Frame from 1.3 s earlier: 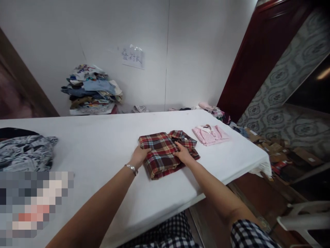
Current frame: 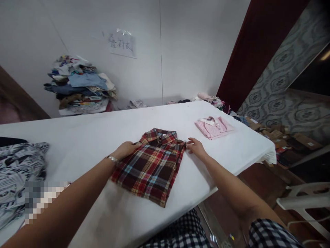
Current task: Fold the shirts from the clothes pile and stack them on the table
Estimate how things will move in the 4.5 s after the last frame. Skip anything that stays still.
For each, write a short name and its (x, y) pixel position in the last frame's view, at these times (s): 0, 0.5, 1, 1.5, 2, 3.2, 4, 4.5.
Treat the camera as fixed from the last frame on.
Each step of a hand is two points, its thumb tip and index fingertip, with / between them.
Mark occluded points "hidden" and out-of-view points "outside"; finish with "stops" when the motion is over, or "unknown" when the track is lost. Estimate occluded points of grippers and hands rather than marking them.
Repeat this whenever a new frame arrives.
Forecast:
red and brown plaid shirt: (152, 164) (148, 167) (148, 128) (155, 168) stops
left hand: (144, 145)/(137, 151) (143, 145)/(139, 150) (127, 123)/(128, 114) (136, 189)/(137, 175) (137, 158)/(137, 153) (134, 172)/(133, 165) (131, 179)/(129, 170) (138, 171)/(139, 169)
right hand: (186, 145)/(187, 140) (168, 159)/(172, 147) (175, 125)/(176, 108) (188, 176)/(186, 153) (178, 154)/(178, 142) (173, 148)/(170, 146) (179, 163)/(174, 155) (179, 163)/(180, 149)

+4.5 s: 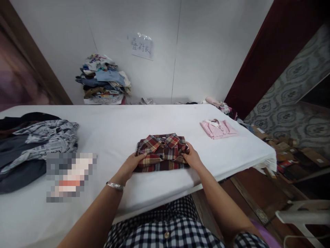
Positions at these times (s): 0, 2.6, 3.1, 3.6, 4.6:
red and brown plaid shirt: (162, 153) hidden (220, 126) stops
black and white newspaper-print shirt: (51, 138) (51, 138) (51, 138) (53, 140) (150, 148)
left hand: (148, 152)/(148, 152) (164, 158)/(162, 160) (151, 157)/(151, 157) (61, 153)/(55, 151) (137, 147)/(139, 142)

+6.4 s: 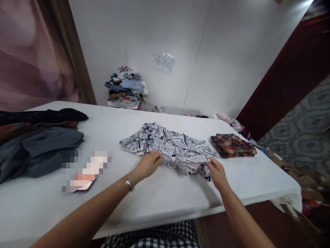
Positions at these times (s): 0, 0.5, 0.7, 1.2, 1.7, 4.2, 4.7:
black and white newspaper-print shirt: (169, 147) (175, 150) (170, 152) (163, 151) (172, 148) (169, 134) (164, 146)
left hand: (162, 160)/(162, 165) (136, 140)/(135, 137) (135, 141)/(133, 138) unknown
right hand: (203, 163)/(201, 162) (221, 139)/(223, 137) (184, 130)/(183, 128) (161, 128)/(162, 130) (188, 134)/(189, 134) (213, 112)/(210, 116) (204, 165)/(203, 157)

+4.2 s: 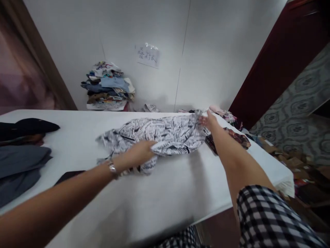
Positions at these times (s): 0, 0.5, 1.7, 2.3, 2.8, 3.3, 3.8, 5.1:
black and white newspaper-print shirt: (157, 136) (154, 150) (157, 147) (155, 152) (158, 164) (157, 165) (151, 166) (157, 160)
left hand: (155, 152)/(157, 151) (152, 199)/(159, 184) (158, 142)/(155, 140) (135, 192)/(138, 192) (121, 152)/(115, 149) unknown
right hand: (204, 108)/(201, 113) (198, 167)/(196, 158) (212, 151)/(214, 151) (223, 159)/(222, 159) (197, 168)/(193, 161) (182, 190)/(178, 179) (198, 159)/(197, 153) (241, 169)/(238, 166)

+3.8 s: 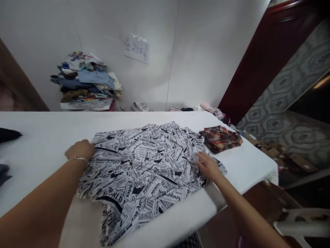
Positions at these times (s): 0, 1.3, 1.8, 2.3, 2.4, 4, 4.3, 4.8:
black and white newspaper-print shirt: (147, 172) (154, 167) (151, 175) (139, 161) (137, 159) (146, 166) (152, 164) (151, 166)
left hand: (97, 142)/(91, 145) (130, 233)/(135, 221) outside/(120, 233) unknown
right hand: (197, 160)/(195, 154) (240, 168)/(236, 164) (250, 157)/(247, 153) (188, 114)/(188, 111) (194, 134)/(193, 131) (217, 163)/(214, 159) stops

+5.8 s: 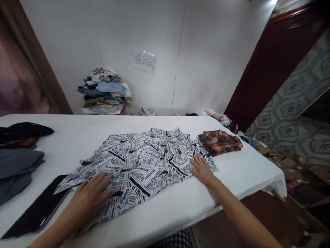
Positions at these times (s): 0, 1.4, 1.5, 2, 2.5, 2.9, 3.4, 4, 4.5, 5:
black and white newspaper-print shirt: (143, 164) (146, 164) (147, 164) (148, 166) (144, 165) (142, 164) (142, 164) (144, 160) (141, 168) (144, 171)
right hand: (190, 168)/(190, 159) (189, 167)/(189, 159) (189, 167)/(189, 158) (190, 167)/(190, 158) (192, 167)/(196, 153) (194, 166)/(193, 156) (198, 164)/(196, 157) (209, 168)/(203, 164) (180, 148)/(176, 147) (158, 131)/(161, 129)

